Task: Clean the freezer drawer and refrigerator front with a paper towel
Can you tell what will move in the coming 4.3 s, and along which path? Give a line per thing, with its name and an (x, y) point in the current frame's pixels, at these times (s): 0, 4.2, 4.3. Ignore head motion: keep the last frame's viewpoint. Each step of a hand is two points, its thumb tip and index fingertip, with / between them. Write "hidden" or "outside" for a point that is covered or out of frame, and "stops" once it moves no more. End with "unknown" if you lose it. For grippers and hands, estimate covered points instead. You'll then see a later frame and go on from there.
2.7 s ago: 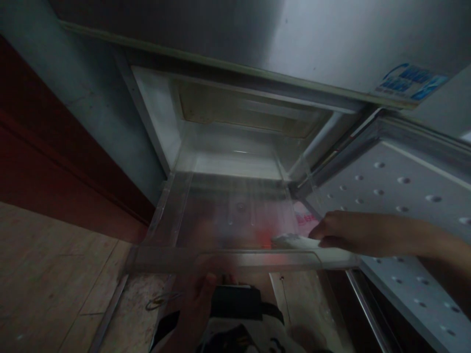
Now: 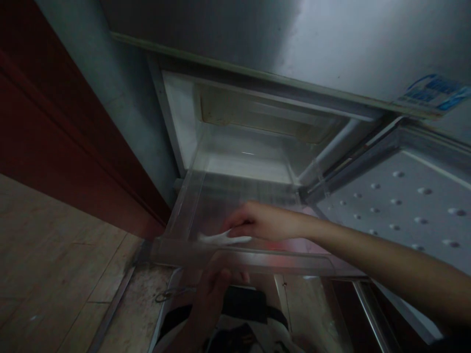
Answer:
white paper towel: (223, 238) (392, 207) (366, 186)
clear plastic freezer drawer: (249, 209) hidden (258, 175)
right hand: (227, 240)/(221, 247) (376, 224)/(379, 210) (365, 218)/(374, 196)

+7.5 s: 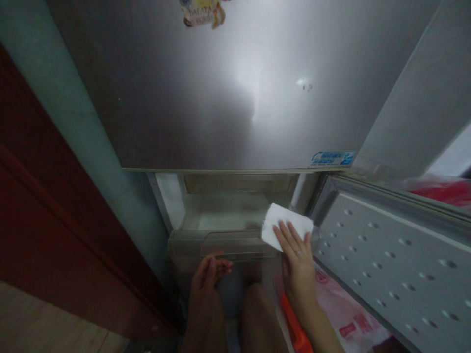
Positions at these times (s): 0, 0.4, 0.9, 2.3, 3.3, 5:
white paper towel: (286, 227) (192, 239) (255, 233) (232, 230) (304, 228) (185, 244)
clear plastic freezer drawer: (238, 233) (239, 234) (240, 232) (241, 232) (236, 228) (242, 221)
left hand: (216, 258)/(221, 256) (227, 242)/(228, 229) (217, 267)/(222, 254) (232, 259)/(239, 244) (214, 264)/(219, 241) (204, 309)/(212, 292)
right hand: (284, 249)/(275, 228) (191, 255)/(180, 240) (260, 253)/(246, 236) (224, 249)/(213, 233) (307, 252)/(301, 232) (199, 257)/(192, 251)

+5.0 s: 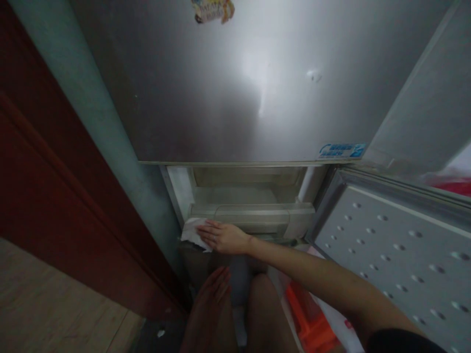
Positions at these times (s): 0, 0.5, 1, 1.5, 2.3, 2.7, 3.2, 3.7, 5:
white paper towel: (196, 233) (201, 238) (208, 237) (208, 239) (207, 240) (208, 242) (226, 224) (287, 211) (304, 233)
left hand: (214, 292)/(221, 277) (201, 258)/(203, 253) (205, 211)/(211, 203) (204, 211)/(210, 204) (205, 211)/(210, 203) (205, 212)/(209, 204) (204, 205)/(208, 202) stops
right hand: (208, 245)/(202, 240) (212, 253)/(206, 246) (210, 251)/(205, 245) (211, 252)/(205, 244) (213, 253)/(209, 247) (219, 255)/(212, 248) (236, 239)/(226, 233) (294, 230)/(286, 215) (304, 254)/(304, 236)

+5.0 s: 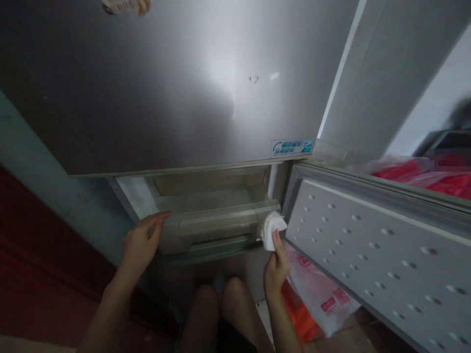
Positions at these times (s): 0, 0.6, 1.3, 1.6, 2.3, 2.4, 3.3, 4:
white paper towel: (273, 229) (275, 228) (276, 240) (273, 235) (247, 238) (244, 234) (229, 222) (212, 221)
right hand: (275, 251)/(273, 233) (271, 249)/(271, 232) (273, 249)/(269, 254) (273, 240)/(275, 240) (249, 236)/(247, 243) (247, 232)/(244, 241) (232, 222)/(230, 228) (215, 225)/(215, 228)

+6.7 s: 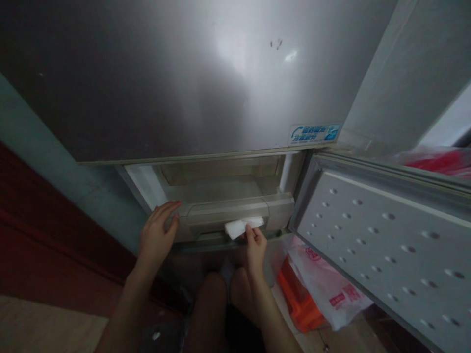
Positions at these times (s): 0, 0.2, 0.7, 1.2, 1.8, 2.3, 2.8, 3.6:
white paper towel: (244, 227) (243, 227) (237, 228) (257, 239) (229, 226) (208, 226) (205, 227) (242, 249)
right hand: (249, 224)/(248, 235) (249, 223)/(247, 232) (245, 226)/(245, 238) (267, 243)/(263, 250) (231, 224)/(232, 235) (209, 225)/(210, 237) (204, 227)/(204, 237) (248, 248)/(245, 251)

